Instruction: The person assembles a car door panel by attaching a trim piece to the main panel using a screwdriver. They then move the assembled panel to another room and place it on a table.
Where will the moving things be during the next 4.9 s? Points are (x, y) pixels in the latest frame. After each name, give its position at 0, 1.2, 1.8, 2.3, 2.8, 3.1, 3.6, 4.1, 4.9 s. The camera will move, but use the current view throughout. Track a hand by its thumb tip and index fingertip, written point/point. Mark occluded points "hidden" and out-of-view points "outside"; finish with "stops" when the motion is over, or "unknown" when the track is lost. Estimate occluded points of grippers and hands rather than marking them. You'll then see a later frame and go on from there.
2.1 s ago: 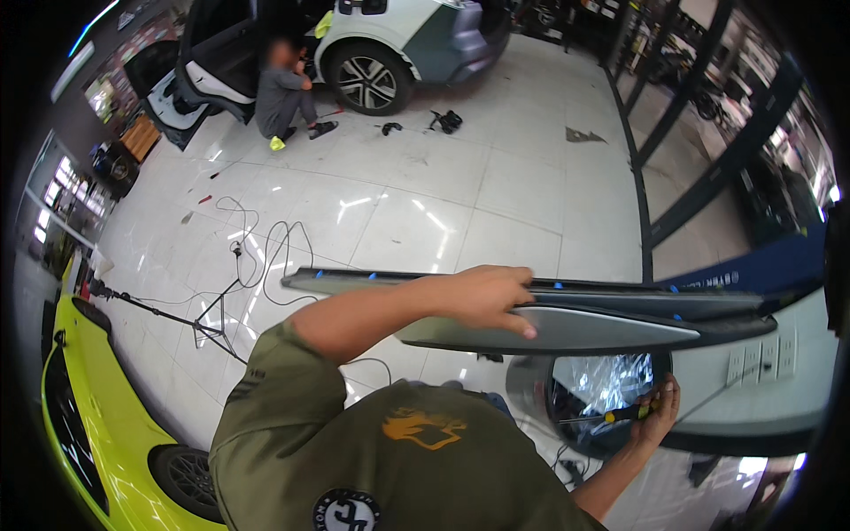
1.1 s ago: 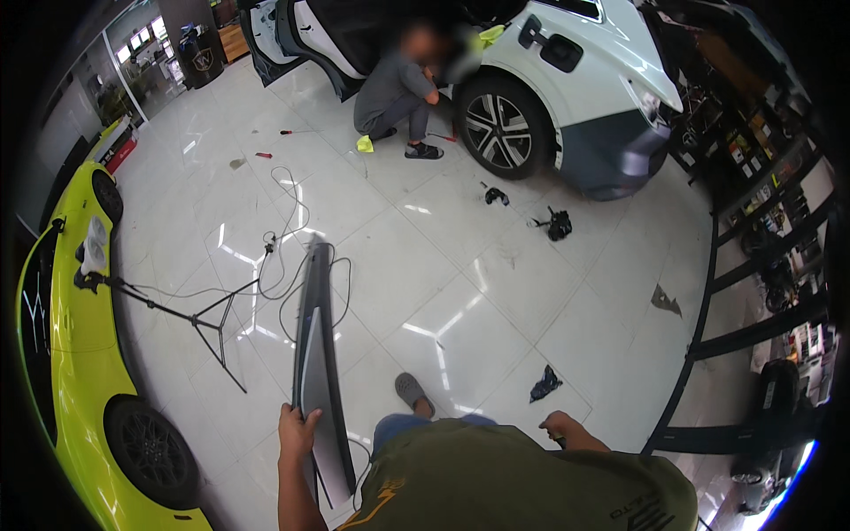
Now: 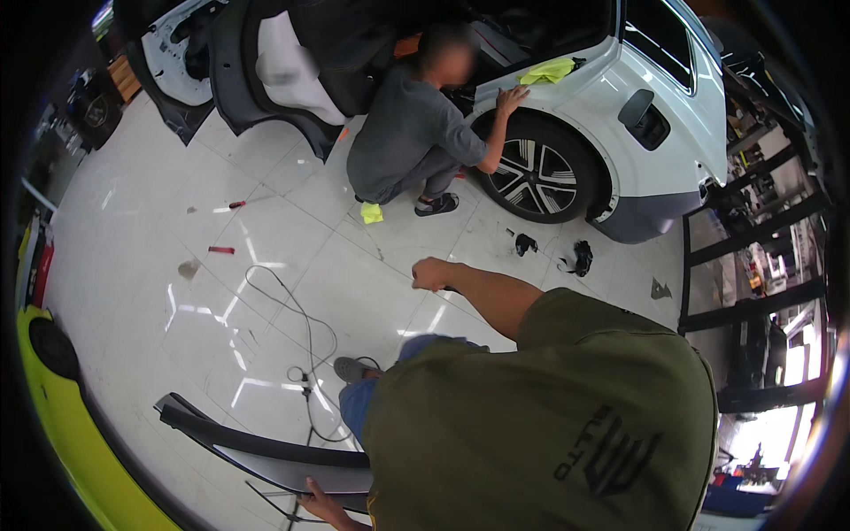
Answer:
long black and silver door trim: (312, 491) (145, 321) (153, 297) (160, 319) (149, 330) (146, 291) (174, 196) (191, 162) (229, 135)
short black and silver door trim: (279, 458) (155, 320) (155, 308) (162, 327) (159, 345) (155, 310) (170, 220) (198, 167) (235, 137)
yellow and black screwdriver with green band: hidden hidden (245, 192) (243, 208) (231, 249) (241, 213) (278, 176) (320, 141) (324, 126)
red and black screwdriver: (242, 203) (242, 203) (242, 203) (236, 219) (213, 262) (218, 225) (282, 134) (329, 120) (328, 109)
red plastic pry tool: (220, 250) (220, 250) (220, 250) (220, 250) (221, 257) (218, 223) (278, 152) (321, 142) (323, 128)
small orange pry tool: (344, 134) (344, 134) (344, 134) (344, 134) (344, 134) (344, 134) (344, 134) (344, 134) (321, 126)
left hand: (309, 481)/(314, 492) (157, 335)/(156, 343) (162, 304)/(161, 307) (169, 319)/(168, 324) (168, 345)/(172, 354) (164, 317)/(164, 325) (168, 233)/(169, 239) (187, 173)/(185, 173) (220, 136)/(213, 140)
right hand: (418, 285)/(428, 287) (234, 196)/(240, 199) (240, 204)/(242, 203) (237, 221)/(238, 221) (216, 261)/(217, 260) (224, 226)/(226, 225) (278, 143)/(286, 146) (325, 133)/(332, 136) (325, 121)/(332, 123)

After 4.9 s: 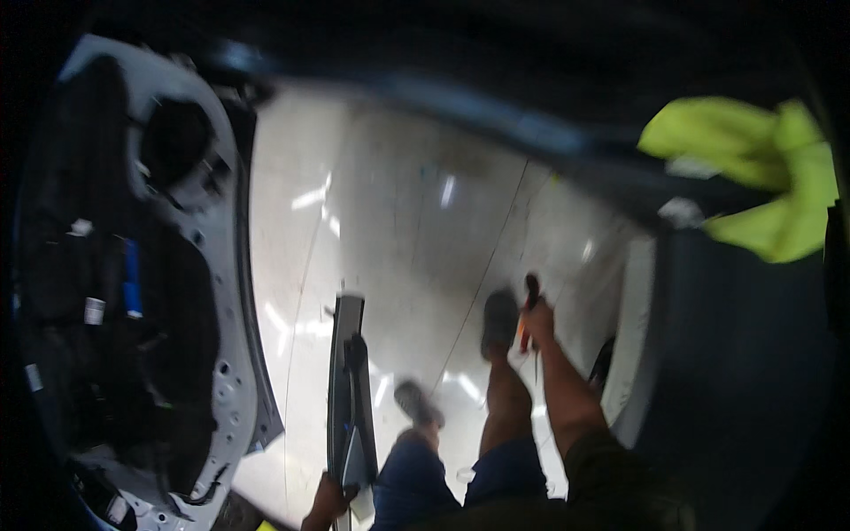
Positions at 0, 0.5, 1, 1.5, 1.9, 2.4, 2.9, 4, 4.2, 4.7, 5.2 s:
long black and silver door trim: (343, 425) (310, 418) (283, 364) (300, 311) (284, 274) (267, 267) (269, 300) (265, 263) (249, 252) (253, 235) (269, 239)
short black and silver door trim: (360, 425) (333, 423) (311, 358) (326, 347) (312, 321) (296, 268) (301, 296) (292, 304) (282, 297) (282, 266) (294, 268)
yellow and black screwdriver with green band: (537, 352) (563, 292) hidden outside outside stops
red and black screwdriver: (533, 295) (585, 86) hidden outside outside stops
red plastic pry tool: (526, 335) (547, 210) hidden outside stops
small orange pry tool: (521, 329) (543, 151) hidden outside outside stops
left hand: (358, 491)/(339, 479) (341, 496)/(330, 479) (325, 446)/(308, 440) (330, 428)/(312, 411) (313, 407)/(300, 398) (295, 393)/(270, 374) (291, 415)/(281, 400) (282, 364)/(276, 360) (275, 363)/(270, 348) (275, 360)/(262, 360) (286, 360)/(274, 359)
right hand: (524, 306)/(536, 300) (537, 137)/(544, 137) unknown

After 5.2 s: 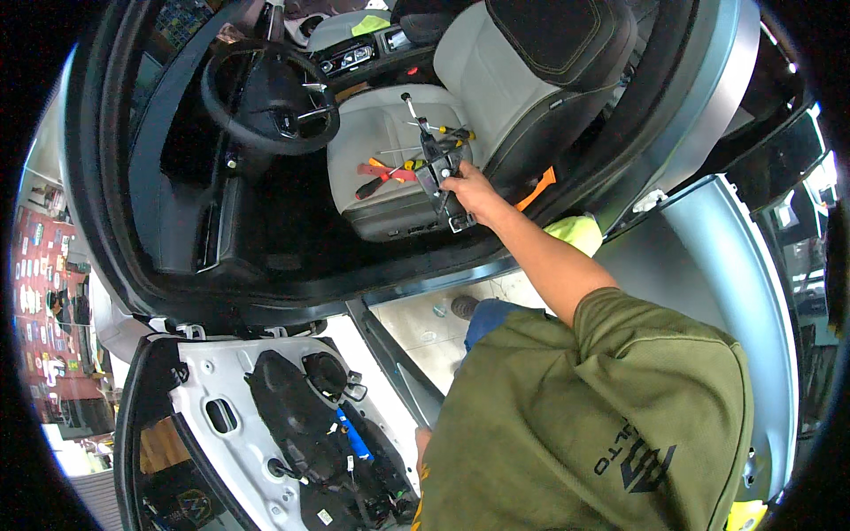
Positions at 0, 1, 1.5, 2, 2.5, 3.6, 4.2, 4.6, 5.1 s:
long black and silver door trim: (396, 388) (425, 399) (419, 405) (407, 387) (406, 400) hidden (402, 393) (401, 405) (417, 410)
short black and silver door trim: (416, 392) (438, 385) (436, 400) (428, 387) (429, 410) hidden (424, 383) (427, 402) (441, 409)
yellow and black screwdriver with green band: (414, 165) (414, 165) (414, 165) (414, 165) (414, 165) (414, 165) (414, 165) (414, 165) (445, 168)
black door handle bracket: (442, 177) (399, 309) (408, 266) (424, 210) (416, 70) (399, 43) hidden hidden hidden
long yellow and black screwdriver: (432, 146) (432, 146) (432, 146) (432, 146) (432, 146) (432, 146) (432, 146) (432, 146) (408, 168)
left hand: (438, 429)/(431, 436) (462, 431)/(452, 438) (462, 435)/(455, 442) (451, 425)/(440, 433) (439, 426)/(424, 422) (421, 386)/(408, 387) (434, 404)/(429, 407) (442, 425)/(441, 431) (467, 433)/(463, 443)
right hand: (444, 184)/(442, 174) (410, 307)/(410, 299) (412, 267)/(412, 254) (426, 209)/(429, 195) (413, 71)/(420, 61) (399, 41)/(403, 42) (383, 106)/(385, 99) (443, 137)/(445, 131) (429, 184)/(415, 164)

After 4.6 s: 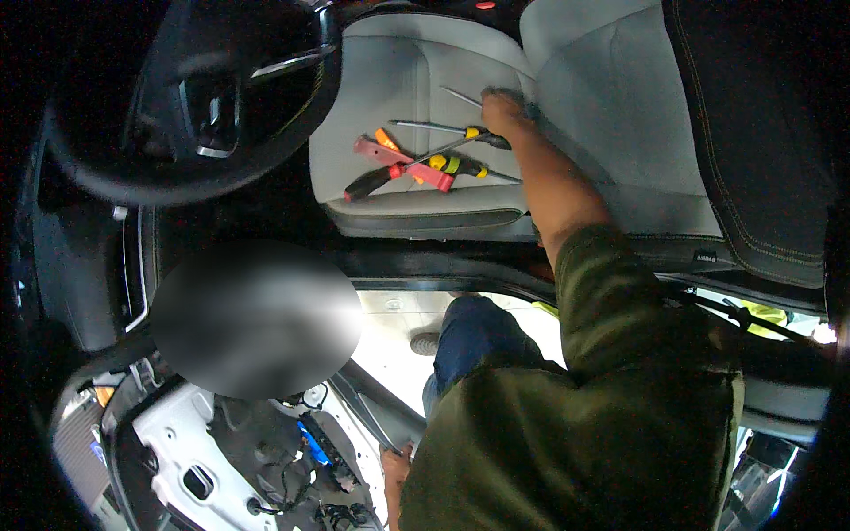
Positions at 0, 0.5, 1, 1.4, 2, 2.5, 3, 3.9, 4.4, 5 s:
long black and silver door trim: (365, 414) (379, 417) (396, 416) (394, 412) (407, 417) (443, 442) (461, 482) (512, 523) (564, 527) (627, 499)
short black and silver door trim: (392, 414) (404, 419) (404, 397) (403, 396) (411, 396) (431, 409) (445, 458) (494, 516) outside (619, 501)
yellow and black screwdriver with green band: (465, 167) (480, 180) (475, 185) (472, 184) (468, 183) (454, 218) hidden hidden hidden hidden
red and black screwdriver: (381, 177) (373, 184) (387, 178) (384, 175) (379, 176) (380, 224) hidden hidden hidden hidden
red plastic pry tool: (404, 163) (393, 173) (390, 164) (387, 153) (383, 158) (400, 170) (400, 170) hidden hidden hidden
small orange pry tool: (388, 142) (389, 146) (390, 150) (390, 153) (392, 150) (382, 199) hidden hidden hidden hidden
long yellow and black screwdriver: (471, 133) (423, 160) hidden hidden hidden hidden hidden hidden hidden hidden
left hand: (405, 443)/(402, 445) (427, 449)/(421, 453) (440, 429)/(433, 435) (448, 425)/(442, 431) (458, 424)/(453, 432) (472, 439)/(466, 441) (477, 479)/(471, 476) (513, 519)/(512, 516) (565, 523)/(566, 520) (625, 499)/(631, 491)
right hand: (479, 108)/(483, 98) (447, 187)/(432, 146) (417, 180)/(422, 152) (420, 175)/(418, 146) (417, 174)/(413, 135) (359, 264)/(334, 246) (373, 431)/(356, 427) (405, 485)/(401, 478) (460, 520)/(456, 516) outside/(535, 530)

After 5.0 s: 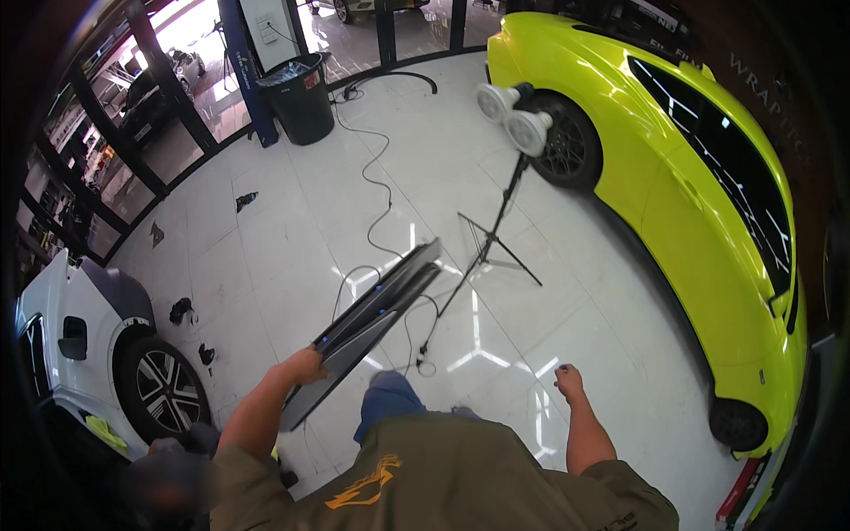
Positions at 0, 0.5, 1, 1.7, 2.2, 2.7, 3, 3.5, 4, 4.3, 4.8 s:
long black and silver door trim: (348, 325) (286, 275) (287, 201) (342, 97) (390, 50) (429, 42) (444, 29) (469, 28) (478, 26) (487, 25) (482, 16)
short black and silver door trim: (361, 345) (300, 282) (300, 203) (349, 103) (396, 55) (434, 44) (449, 31) (475, 30) (486, 29) (496, 28) (488, 17)
left hand: (328, 377)/(315, 368) (291, 310)/(282, 316) (293, 219)/(285, 226) (344, 105)/(340, 110) (389, 55)/(385, 58) (425, 46)/(424, 48) (442, 31)/(440, 33) (464, 27)/(461, 29) (481, 25)/(477, 26) (494, 24)/(490, 26) (490, 16)/(487, 17)
right hand: (555, 373)/(557, 371) (467, 307)/(474, 309) (435, 183)/(440, 187) (456, 110)/(460, 114) (470, 43)/(472, 46) (492, 7)/(493, 10) outside/(507, 2) outside outside outside outside

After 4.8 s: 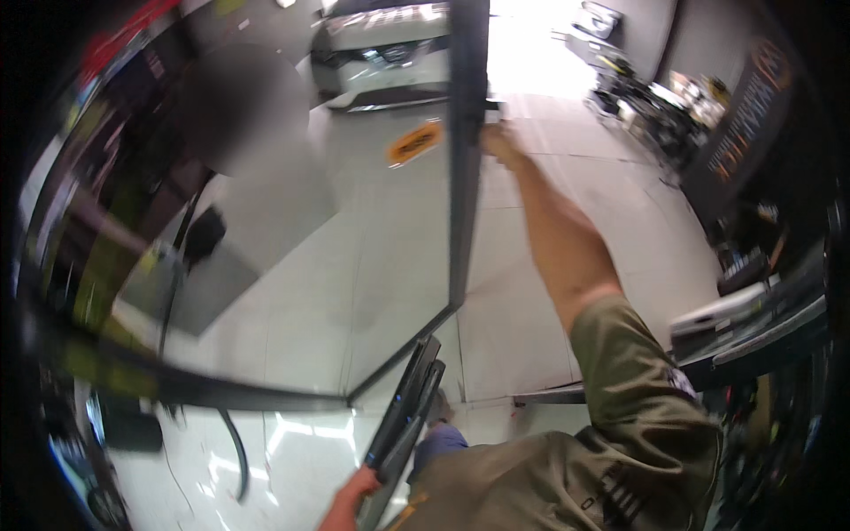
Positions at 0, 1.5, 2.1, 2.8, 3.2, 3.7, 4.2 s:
long black and silver door trim: (389, 431) (462, 89) (507, 33) (505, 20) stops
short black and silver door trim: (405, 445) (476, 78) (526, 36) (563, 43) (548, 41) (541, 47) (539, 42)
left hand: (379, 492)/(373, 482) (472, 82)/(471, 84) (518, 28)/(516, 31) (502, 19)/(501, 20) (490, 20)/(488, 22) (496, 21)/(494, 22) (496, 15)/(494, 16)
right hand: (454, 142)/(454, 148) (486, 98)/(481, 110) (529, 49)/(520, 50) (565, 43)/(566, 47) (555, 40)/(554, 41) (550, 45)/(549, 49) (546, 40)/(545, 44)

